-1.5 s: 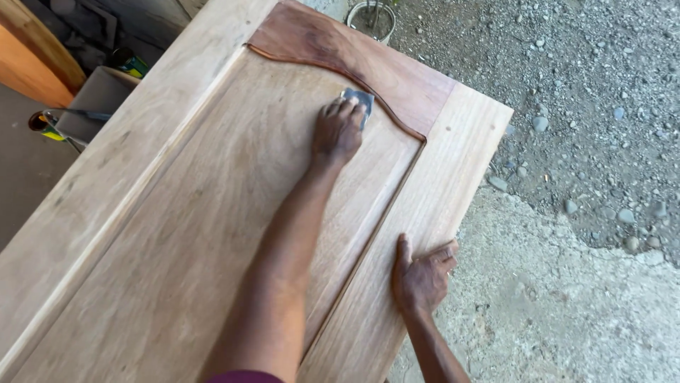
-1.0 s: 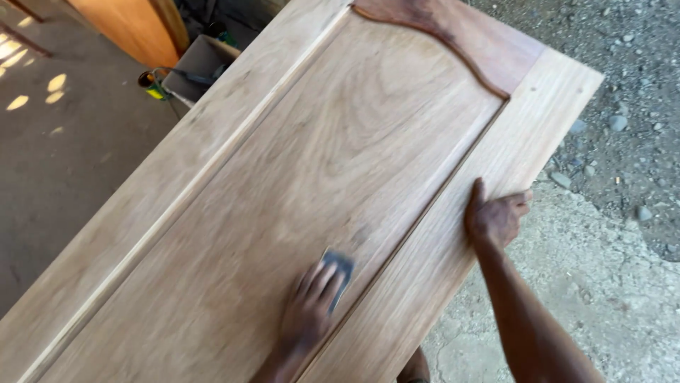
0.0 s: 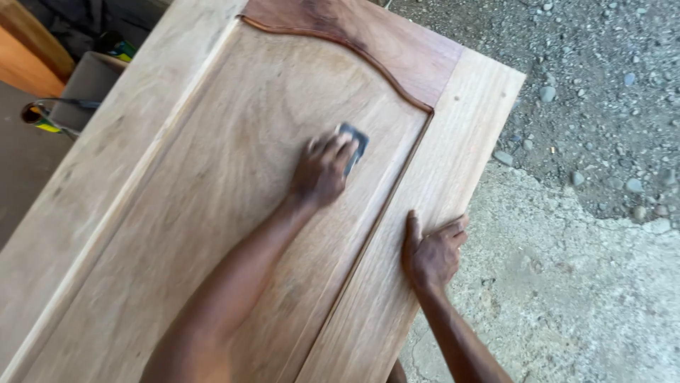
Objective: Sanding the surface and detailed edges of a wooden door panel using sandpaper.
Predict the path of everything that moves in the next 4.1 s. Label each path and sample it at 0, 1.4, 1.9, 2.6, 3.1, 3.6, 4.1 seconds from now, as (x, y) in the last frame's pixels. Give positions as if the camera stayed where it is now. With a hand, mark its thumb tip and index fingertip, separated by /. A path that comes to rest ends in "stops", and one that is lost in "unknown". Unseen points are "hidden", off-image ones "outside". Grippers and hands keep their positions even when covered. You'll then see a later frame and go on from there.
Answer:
folded gray sandpaper: (352, 144) (218, 251) (328, 71) (235, 375) (171, 287) (319, 65) (292, 226)
left hand: (338, 163)/(351, 138) (216, 283)/(225, 256) (327, 93)/(333, 77) outside (173, 322)/(180, 294) (320, 93)/(326, 75) (294, 265)/(301, 238)
right hand: (409, 214)/(473, 220) (419, 223)/(486, 236) (408, 218)/(472, 225) (426, 226)/(486, 237) (429, 229)/(492, 241) (416, 229)/(481, 235) (423, 225)/(494, 226)

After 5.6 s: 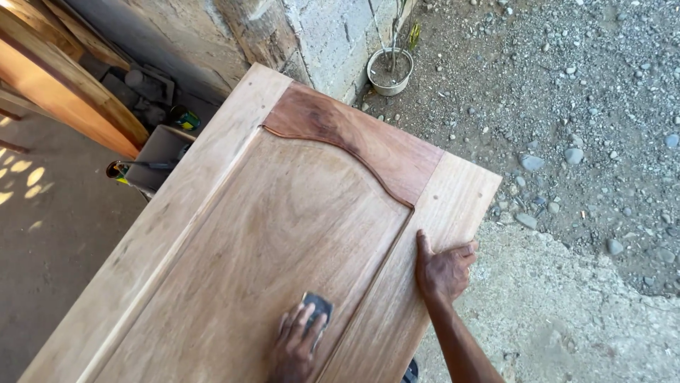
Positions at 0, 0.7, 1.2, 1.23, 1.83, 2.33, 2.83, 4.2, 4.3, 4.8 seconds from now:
folded gray sandpaper: (314, 310) (356, 248) (278, 367) (284, 358) (372, 220) (334, 341) (367, 347) (356, 375) (355, 377) (447, 197)
left hand: (319, 333)/(323, 313) (347, 275)/(358, 253) outside/(285, 377) outside/(290, 368) (366, 242)/(376, 226) outside/(342, 361) (360, 374)/(373, 351) unknown
right hand: (420, 235)/(480, 246) (419, 235)/(480, 247) (420, 236)/(481, 248) (420, 236)/(481, 248) (416, 231)/(477, 241) (434, 232)/(483, 245) (460, 244)/(473, 247) (457, 257)/(453, 253) (456, 261)/(452, 256) (446, 279)/(443, 268)

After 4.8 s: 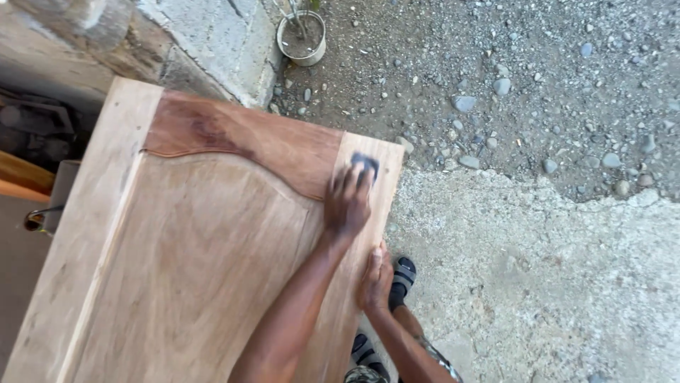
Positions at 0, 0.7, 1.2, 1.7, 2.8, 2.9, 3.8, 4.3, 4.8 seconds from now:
folded gray sandpaper: (363, 168) (343, 284) (331, 353) (329, 346) (334, 323) (338, 322) (343, 276) (309, 372) (364, 186)
left hand: (362, 192)/(367, 171) (324, 285)/(331, 273) (316, 363)/(317, 346) (316, 357)/(316, 344) (331, 327)/(330, 308) (333, 322)/(331, 302) (343, 297)/(345, 282) outside/(317, 378) (366, 209)/(370, 189)
right hand: (381, 251)/(382, 239) (375, 275)/(370, 254) (351, 341)/(346, 326) (351, 340)/(347, 318) (346, 345)/(338, 338) (355, 332)/(351, 320) (386, 269)/(391, 261) (372, 293)/(367, 295) (424, 330)/(421, 333)

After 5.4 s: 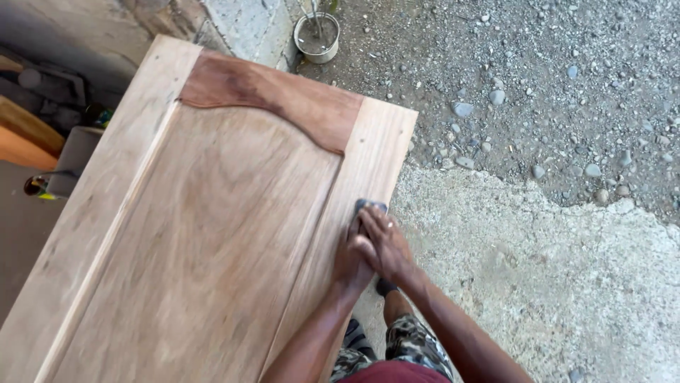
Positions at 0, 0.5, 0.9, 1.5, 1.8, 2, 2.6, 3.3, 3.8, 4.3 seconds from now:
folded gray sandpaper: (370, 212) (351, 254) (379, 164) (368, 189) (351, 274) (352, 248) (386, 104) (338, 246) (324, 247) (348, 116)
left hand: (377, 229)/(378, 222) (370, 296)/(363, 263) (393, 186)/(388, 163) (382, 215)/(375, 194) (364, 287)/(357, 259) (366, 280)/(361, 252) (394, 128)/(390, 110) (349, 285)/(342, 262) (337, 281)/(329, 257) (359, 142)/(353, 120)
right hand: (360, 239)/(369, 209) (335, 292)/(349, 255) (371, 179)/(380, 160) (361, 213)/(370, 191) (333, 319)/(346, 279) (344, 281)/(353, 247) (389, 114)/(388, 102) (326, 286)/(339, 248) (307, 291)/(328, 250) (338, 132)/(353, 113)

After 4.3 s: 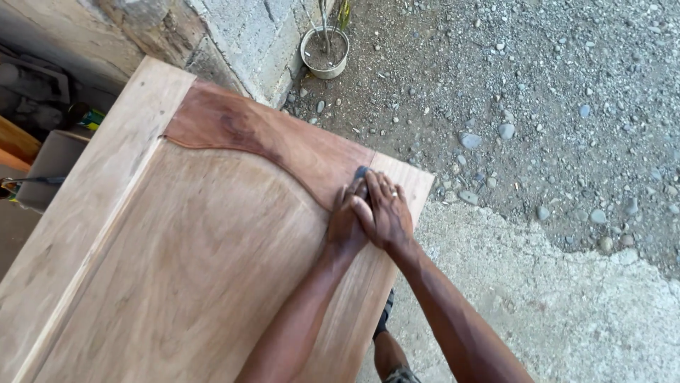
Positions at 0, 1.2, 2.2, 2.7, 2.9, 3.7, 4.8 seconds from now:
folded gray sandpaper: (364, 176) (354, 335) (393, 237) outside outside (394, 180) outside
left hand: (376, 205)/(370, 178) (367, 371)/(362, 343) (393, 262)/(390, 240) outside outside (402, 202)/(403, 184) outside
right hand: (353, 199)/(370, 171) outside/(363, 340) (367, 278)/(400, 239) outside outside (381, 205)/(413, 181) outside

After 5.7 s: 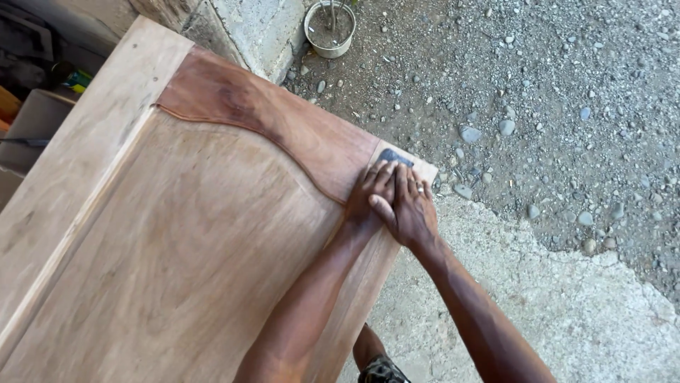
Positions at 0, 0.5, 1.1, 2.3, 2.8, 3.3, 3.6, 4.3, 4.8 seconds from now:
folded gray sandpaper: (394, 162) (384, 220) (390, 248) (366, 283) (395, 199) (318, 240) (293, 250) (328, 225) (289, 186)
left hand: (389, 238)/(386, 218) (390, 255)/(384, 233) (397, 287)/(394, 259) (379, 317)/(371, 293) (341, 249)/(329, 234) (337, 261)/(319, 244) (302, 264)/(281, 250) (351, 216)/(326, 221) (303, 183)/(288, 181)
right hand: (371, 200)/(401, 165) (362, 278)/(389, 229) (367, 305)/(398, 261) (354, 351)/(375, 291) (414, 234)/(414, 199) (350, 185)/(356, 167) (341, 174)/(361, 165) (338, 176)/(359, 172) (342, 173)/(361, 172)

